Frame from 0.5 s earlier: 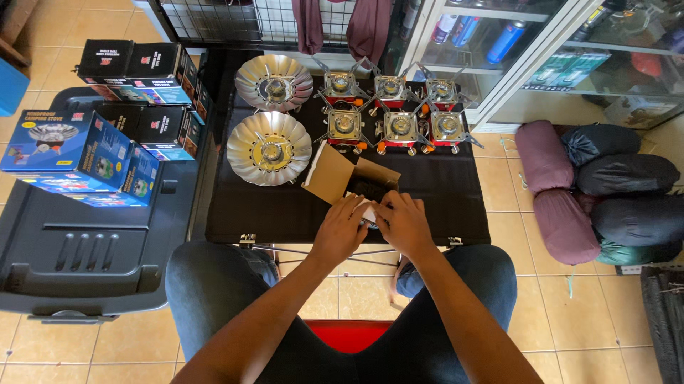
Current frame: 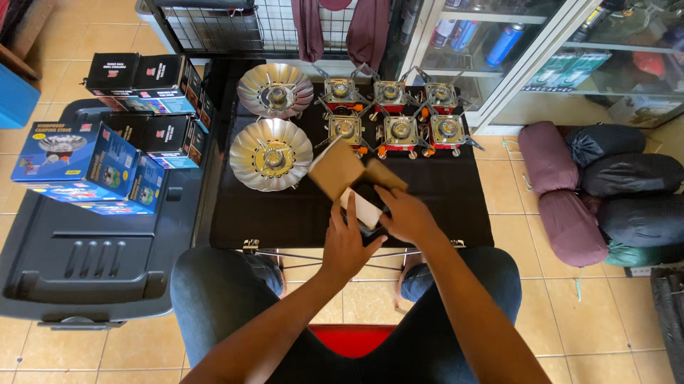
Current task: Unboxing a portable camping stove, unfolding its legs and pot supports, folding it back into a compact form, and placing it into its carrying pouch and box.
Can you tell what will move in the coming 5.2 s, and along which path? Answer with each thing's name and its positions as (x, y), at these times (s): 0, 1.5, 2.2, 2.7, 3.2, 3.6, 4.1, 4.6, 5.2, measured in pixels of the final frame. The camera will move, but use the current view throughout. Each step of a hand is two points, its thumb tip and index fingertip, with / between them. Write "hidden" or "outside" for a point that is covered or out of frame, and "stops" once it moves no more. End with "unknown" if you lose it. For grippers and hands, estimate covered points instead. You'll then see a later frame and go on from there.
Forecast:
left hand: (384, 236)/(350, 191) (338, 211)/(339, 189) (339, 210)/(336, 187) (353, 214)/(346, 184) (355, 213)/(357, 191) (357, 213)/(357, 192) (365, 210)/(355, 163) (356, 226)/(362, 203) (351, 219)/(351, 194)
right hand: (381, 215)/(376, 188) (359, 222)/(345, 197) (342, 228)/(351, 198) (350, 242)/(355, 205) (386, 210)/(391, 192) (364, 232)/(363, 206) (371, 222)/(369, 203) (380, 231)/(382, 205) (382, 226)/(377, 211)

